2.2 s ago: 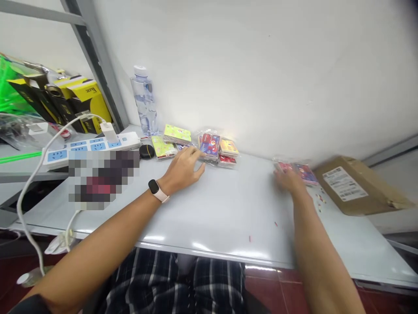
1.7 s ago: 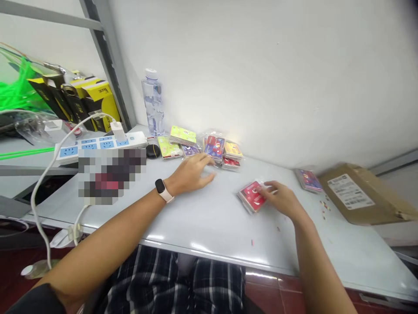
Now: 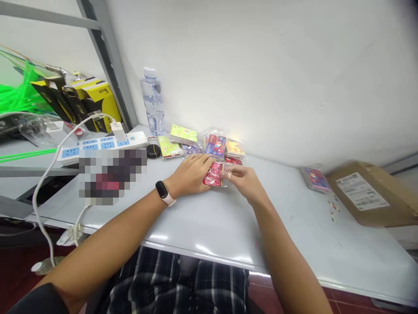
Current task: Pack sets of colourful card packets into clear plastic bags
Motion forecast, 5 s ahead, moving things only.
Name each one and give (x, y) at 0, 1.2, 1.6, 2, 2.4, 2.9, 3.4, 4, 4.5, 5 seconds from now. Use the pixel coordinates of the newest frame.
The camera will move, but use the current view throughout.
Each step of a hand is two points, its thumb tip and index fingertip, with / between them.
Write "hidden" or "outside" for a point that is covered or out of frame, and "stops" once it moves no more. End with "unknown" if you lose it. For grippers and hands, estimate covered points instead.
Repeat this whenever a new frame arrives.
clear plastic bag: (217, 174) (219, 163) (215, 165) (216, 156) (217, 153) (216, 153) (210, 150) (214, 148) (216, 172) (216, 171)
red card packet: (214, 174) (213, 196) stops
left hand: (214, 181)/(215, 165) (207, 172)/(207, 151) (203, 169)/(207, 145) (203, 163)/(207, 135) (217, 169)/(210, 122) (224, 172)/(217, 135) (219, 159)/(211, 139) (210, 151)/(195, 123) (219, 191)/(219, 154) (216, 183)/(215, 165)
right hand: (219, 173)/(221, 174) (239, 159)/(238, 163) (224, 168)/(225, 165) (230, 167)/(231, 164) (230, 161)/(230, 163) (223, 165)/(227, 165) (227, 166)/(233, 166) (237, 158)/(245, 172) (225, 163)/(237, 179) (253, 134)/(251, 156)

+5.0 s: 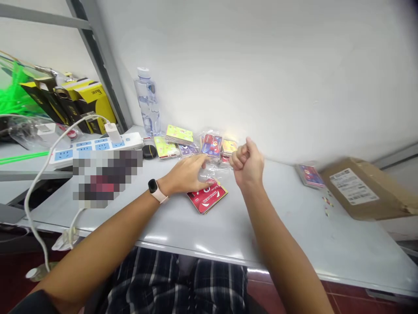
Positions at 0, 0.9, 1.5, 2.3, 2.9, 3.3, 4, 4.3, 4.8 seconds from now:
clear plastic bag: (212, 170) (202, 155) (203, 160) (209, 164) (205, 161) (205, 163) (211, 165) (211, 164) (207, 164)
red card packet: (208, 196) (205, 194) (236, 159) (204, 165) (203, 162) (203, 164) (199, 165) hidden hidden
pink card packet: hidden hidden (208, 195) (208, 195) (212, 191) (233, 156) (217, 164) (208, 163) (204, 164)
left hand: (213, 182)/(212, 164) (203, 165)/(198, 151) (203, 170)/(199, 153) (209, 173)/(202, 158) (205, 170)/(199, 156) (205, 172)/(199, 157) (206, 173)/(203, 155) stops
right hand: (247, 134)/(247, 155) (213, 189)/(224, 186) (249, 158)/(253, 162) (228, 158)/(224, 162) (215, 185)/(224, 186) (242, 158)/(248, 162) (225, 162)/(229, 159) (228, 160)/(224, 167) (212, 191)/(221, 188)

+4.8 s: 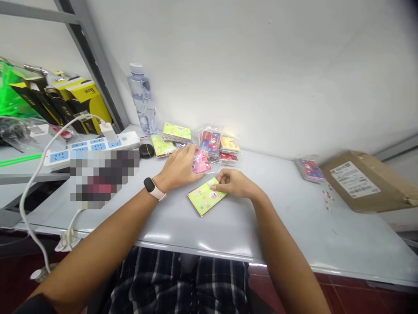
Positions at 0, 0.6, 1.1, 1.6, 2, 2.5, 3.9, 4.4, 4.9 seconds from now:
clear plastic bag: (204, 161) (199, 172) (179, 176) (179, 176) (179, 176) (179, 176) (184, 175) (207, 175) (207, 175)
pink card packet: (201, 161) (199, 172) (181, 176) (181, 176) (181, 176) (181, 176) hidden hidden hidden
green card packet: (207, 196) (226, 166) (216, 170) (209, 170) (207, 170) (205, 171) (185, 174) (207, 174) (207, 173)
left hand: (204, 171)/(200, 152) (205, 184)/(200, 161) (181, 160)/(179, 150) (123, 167)/(103, 164) (124, 171)/(108, 165) (117, 171)/(108, 165) (117, 172)/(108, 165) (116, 171)/(107, 163) (114, 163)/(105, 162)
right hand: (211, 188)/(220, 185) (234, 160)/(242, 163) (222, 164)/(231, 167) (216, 164)/(223, 167) (215, 164)/(222, 167) (212, 166)/(220, 167) (193, 184)/(194, 191) (222, 165)/(218, 171) (232, 161)/(232, 171)

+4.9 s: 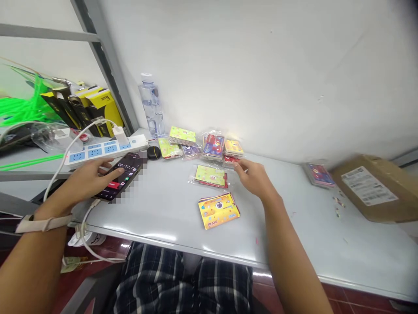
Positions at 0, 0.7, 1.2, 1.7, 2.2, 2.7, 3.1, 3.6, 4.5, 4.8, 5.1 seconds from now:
clear plastic bag: (210, 177) (210, 177) (210, 178) (208, 177) (208, 177) (216, 175) (222, 170) (215, 156) (212, 163) stops
green card packet: (210, 175) (210, 176) (210, 176) (208, 176) (208, 176) (214, 174) (220, 170) (210, 157) (209, 163) stops
yellow card packet: (219, 211) (219, 211) (219, 211) (219, 211) (219, 211) (219, 211) (219, 211) (219, 211) (218, 204) (219, 191) (231, 167)
left hand: (124, 164)/(116, 163) (189, 186)/(193, 175) (191, 184)/(192, 166) (179, 174)/(161, 153) (179, 174)/(161, 153) (213, 184)/(215, 162) (217, 180)/(220, 160) (217, 171)/(210, 147) (206, 175)/(209, 151) (207, 175)/(208, 154) (209, 176)/(207, 156)
right hand: (235, 163)/(235, 173) (229, 172)/(240, 182) (227, 175)/(233, 182) (226, 175)/(232, 183) (226, 175)/(232, 183) (226, 165)/(231, 174) (229, 158)/(231, 168) (258, 149)/(254, 155) (221, 203)/(225, 194) (222, 187)/(231, 185) (237, 164)/(241, 157)

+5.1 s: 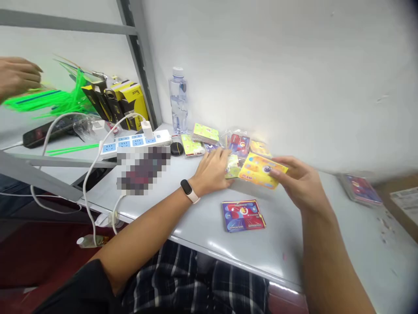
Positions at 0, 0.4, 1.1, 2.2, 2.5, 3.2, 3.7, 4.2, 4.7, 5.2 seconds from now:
yellow card packet: (263, 171) (273, 160) (263, 165) (230, 163) (231, 165) (232, 165) (230, 165) (231, 165) hidden hidden
blue and red card packet: (243, 215) (243, 215) (243, 215) (243, 215) (248, 212) (274, 164) (263, 167) (263, 165) (236, 164) (234, 161)
left hand: (232, 177)/(232, 156) (229, 176)/(232, 157) (229, 174)/(231, 158) (229, 171)/(229, 156) (230, 172)/(230, 157) (230, 172)/(229, 157) (231, 174)/(231, 156) (232, 174)/(233, 156) (233, 171)/(231, 154) (231, 169)/(229, 153)
right hand: (270, 169)/(273, 161) (281, 157)/(291, 154) (273, 158)/(280, 152) (249, 204)/(256, 196) (251, 207)/(253, 200) (280, 158)/(286, 154) (270, 157)/(275, 157) (274, 156)/(276, 154) (274, 158)/(272, 163) (251, 205)/(257, 201)

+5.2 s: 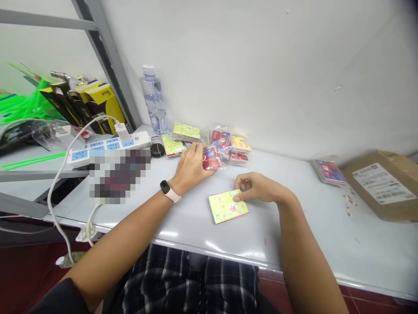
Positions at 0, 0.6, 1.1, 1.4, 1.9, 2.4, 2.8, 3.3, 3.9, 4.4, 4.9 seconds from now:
clear plastic bag: (215, 158) (215, 160) (215, 160) (219, 165) (219, 164) (220, 167) (212, 170) (214, 169) (215, 169) (228, 154) (216, 160)
green card packet: (228, 206) (248, 152) (245, 157) (226, 164) (216, 162) (219, 166) (211, 169) (213, 169) (214, 168) (218, 155) (211, 160)
left hand: (213, 166)/(209, 151) (213, 168)/(211, 151) (213, 167)/(210, 150) (215, 172)/(215, 155) (218, 172)/(215, 154) (225, 179)/(221, 154) (163, 172)/(159, 152) (138, 174)/(140, 159) (182, 178)/(177, 151) (222, 166)/(219, 148) (210, 172)/(213, 152)
right hand: (233, 199)/(239, 194) (266, 147)/(270, 148) (259, 150)/(263, 148) (243, 155)/(241, 151) (228, 166)/(223, 163) (227, 167)/(223, 168) (230, 166)/(227, 171) (232, 165)/(229, 171) (232, 164)/(229, 168) (254, 150)/(249, 144) (226, 193)/(235, 188)

